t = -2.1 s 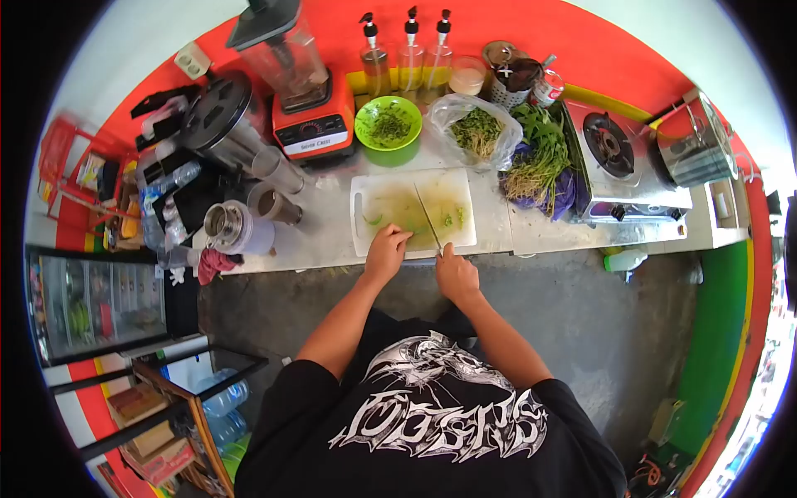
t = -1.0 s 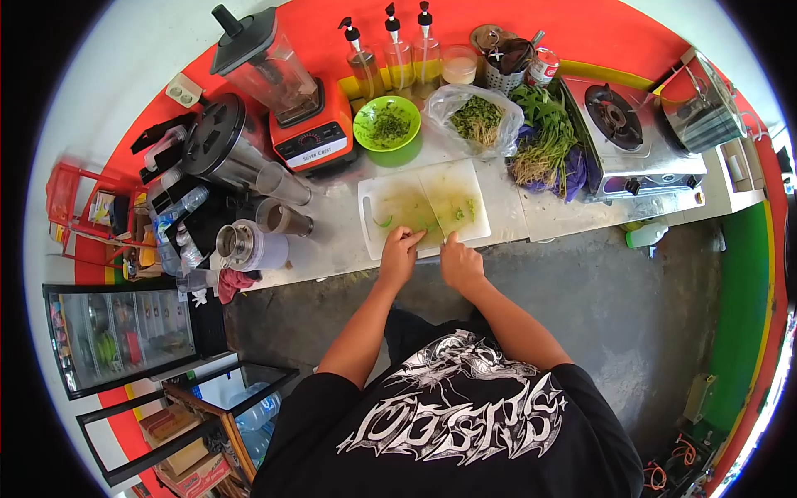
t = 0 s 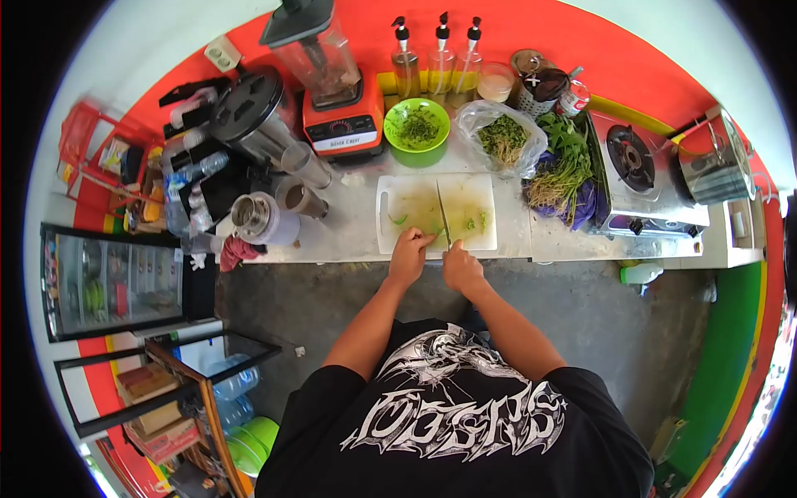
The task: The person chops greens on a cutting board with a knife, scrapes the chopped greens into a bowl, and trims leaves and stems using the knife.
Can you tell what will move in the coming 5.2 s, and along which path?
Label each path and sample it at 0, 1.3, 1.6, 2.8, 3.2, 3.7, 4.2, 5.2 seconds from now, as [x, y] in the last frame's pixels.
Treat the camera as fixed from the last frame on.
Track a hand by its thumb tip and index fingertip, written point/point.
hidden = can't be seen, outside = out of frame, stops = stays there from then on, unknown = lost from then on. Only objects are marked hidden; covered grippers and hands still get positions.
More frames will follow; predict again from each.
left hand: [423, 243]/[436, 232] [429, 236]/[433, 231] [428, 233]/[431, 226] [441, 236]/[443, 227] [427, 247]/[439, 232] stops

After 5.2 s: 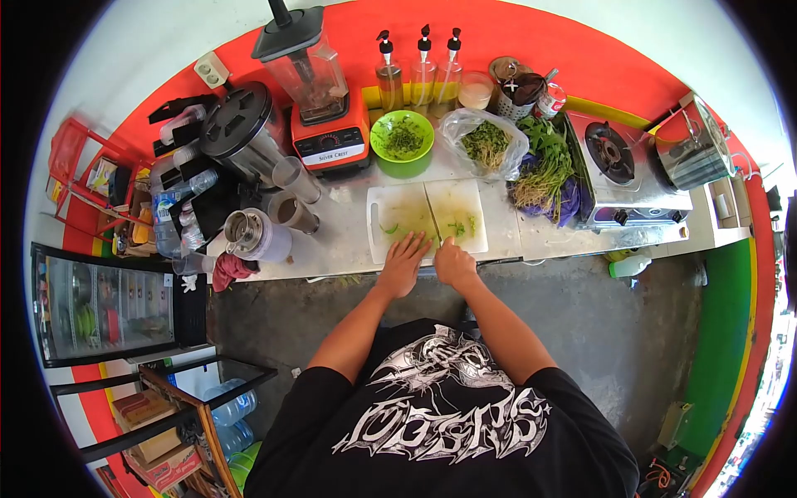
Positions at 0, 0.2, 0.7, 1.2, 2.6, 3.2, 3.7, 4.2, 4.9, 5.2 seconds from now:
kitchen knife: [433, 217] [433, 217] [431, 218] [430, 221] [428, 219] [425, 219] [443, 217] [456, 219] [456, 221] [448, 219]
left hand: [418, 259]/[431, 238] [418, 258]/[431, 237] [419, 259]/[431, 237] [418, 259]/[430, 237] [419, 259]/[426, 236] [419, 258]/[417, 221] [420, 259]/[418, 221] [417, 256]/[414, 227] [425, 256]/[428, 230] [418, 259]/[422, 229]
right hand: [437, 248]/[448, 247] [438, 249]/[448, 247] [435, 250]/[447, 249] [434, 254]/[446, 254] [432, 249]/[443, 249] [431, 249]/[442, 248] [450, 250]/[460, 248] [455, 251]/[465, 250] [456, 252]/[468, 254] [450, 250]/[461, 251]

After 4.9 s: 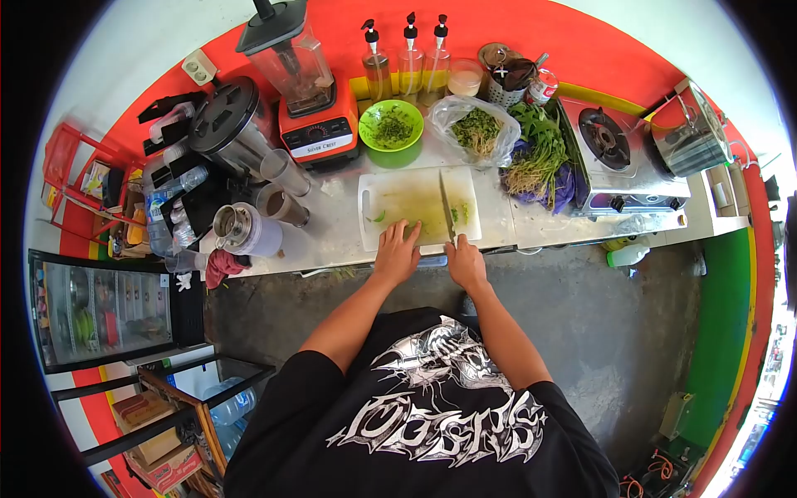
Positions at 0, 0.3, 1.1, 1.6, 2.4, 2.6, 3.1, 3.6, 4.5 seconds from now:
kitchen knife: [447, 209] [439, 208] [424, 208] [423, 205] [420, 202] [419, 205] [417, 203] [415, 200] [413, 206]
right hand: [448, 241]/[460, 243] [442, 239]/[453, 240] [426, 243]/[438, 242] [425, 238]/[438, 236] [422, 238]/[435, 231] [420, 241]/[432, 238] [419, 234]/[431, 231] [419, 233]/[431, 229] [415, 242]/[428, 238]

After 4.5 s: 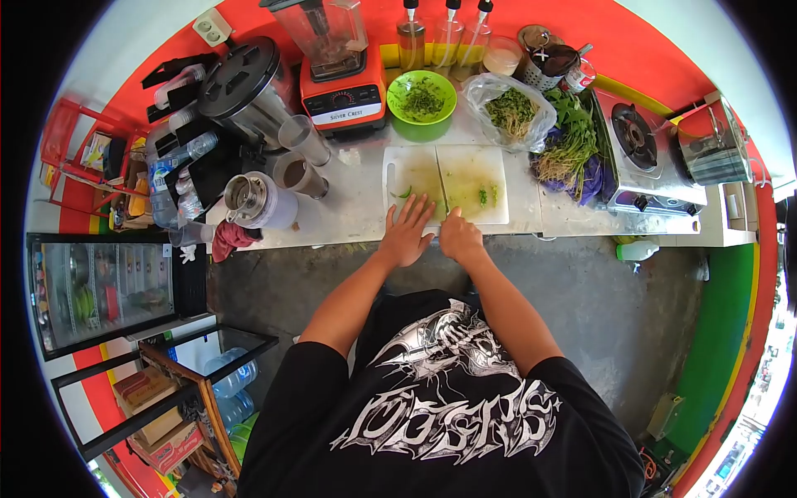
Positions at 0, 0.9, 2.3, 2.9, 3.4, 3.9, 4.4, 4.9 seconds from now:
kitchen knife: [442, 184] [438, 182] [435, 185] [435, 182] [466, 184] [450, 187] stops
right hand: [442, 221]/[455, 218] [442, 221]/[452, 217] [434, 233]/[450, 220] [438, 222]/[450, 216] [467, 218]/[478, 216] [451, 221]/[462, 219] stops

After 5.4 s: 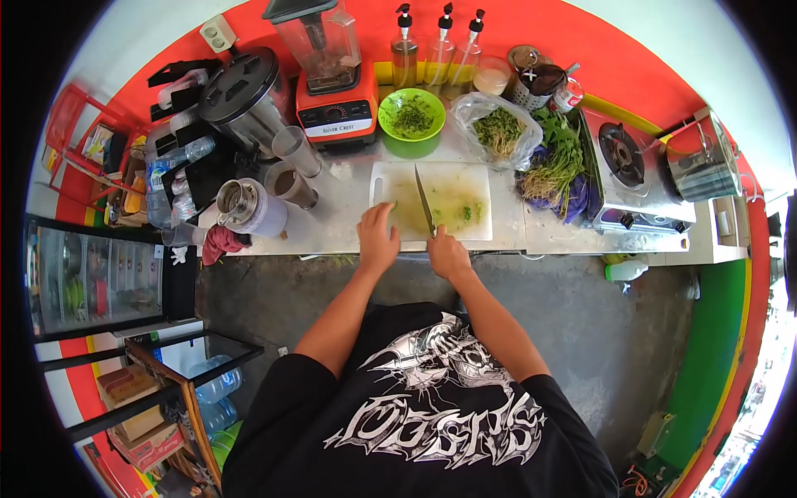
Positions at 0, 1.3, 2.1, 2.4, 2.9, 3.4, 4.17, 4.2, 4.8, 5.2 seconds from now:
kitchen knife: [425, 203] [442, 206] [444, 204] [444, 201] [442, 201] [440, 200] [438, 200] [438, 200] [437, 199] [464, 196]
small green leaf piece: [392, 204] [428, 218] [430, 216] [429, 216] [430, 216] [430, 216] [428, 216] [428, 216] [427, 215] [466, 213]
left hand: [396, 227]/[393, 201] [422, 222]/[422, 207] [428, 242]/[439, 220] [426, 242]/[440, 221] [425, 241]/[440, 219] [427, 242]/[437, 219] [424, 244]/[435, 218] [424, 243]/[435, 218] [425, 242]/[435, 218] [441, 244]/[444, 218]
right hand: [430, 235]/[442, 234] [446, 238]/[458, 235] [450, 241]/[459, 238] [449, 244]/[459, 234] [448, 244]/[457, 230] [444, 248]/[454, 234] [440, 246]/[450, 234] [440, 246]/[450, 234] [437, 243]/[447, 234] [464, 239]/[472, 232]

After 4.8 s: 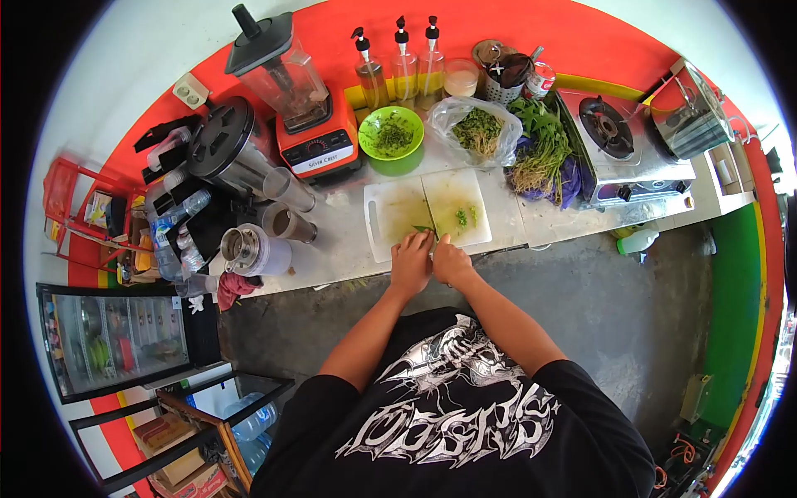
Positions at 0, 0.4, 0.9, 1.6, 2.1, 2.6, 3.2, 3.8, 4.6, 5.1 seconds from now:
kitchen knife: [430, 210] [456, 203] [433, 211] [430, 211] [429, 209] [428, 212] [425, 209] stops
small green leaf piece: [423, 228] [462, 219] [431, 233] [428, 229] [426, 229] [426, 229] [425, 229] hidden hidden hidden
left hand: [426, 255]/[431, 230] [442, 254]/[440, 228] [425, 266]/[421, 233] [423, 269]/[416, 227] [417, 274]/[415, 230] stops
right hand: [438, 254]/[447, 243] [464, 245]/[470, 236] [448, 248]/[454, 240] [446, 252]/[453, 241] [445, 248]/[451, 237] [443, 254]/[449, 244] [442, 249]/[447, 237] [442, 253]/[446, 240] stops

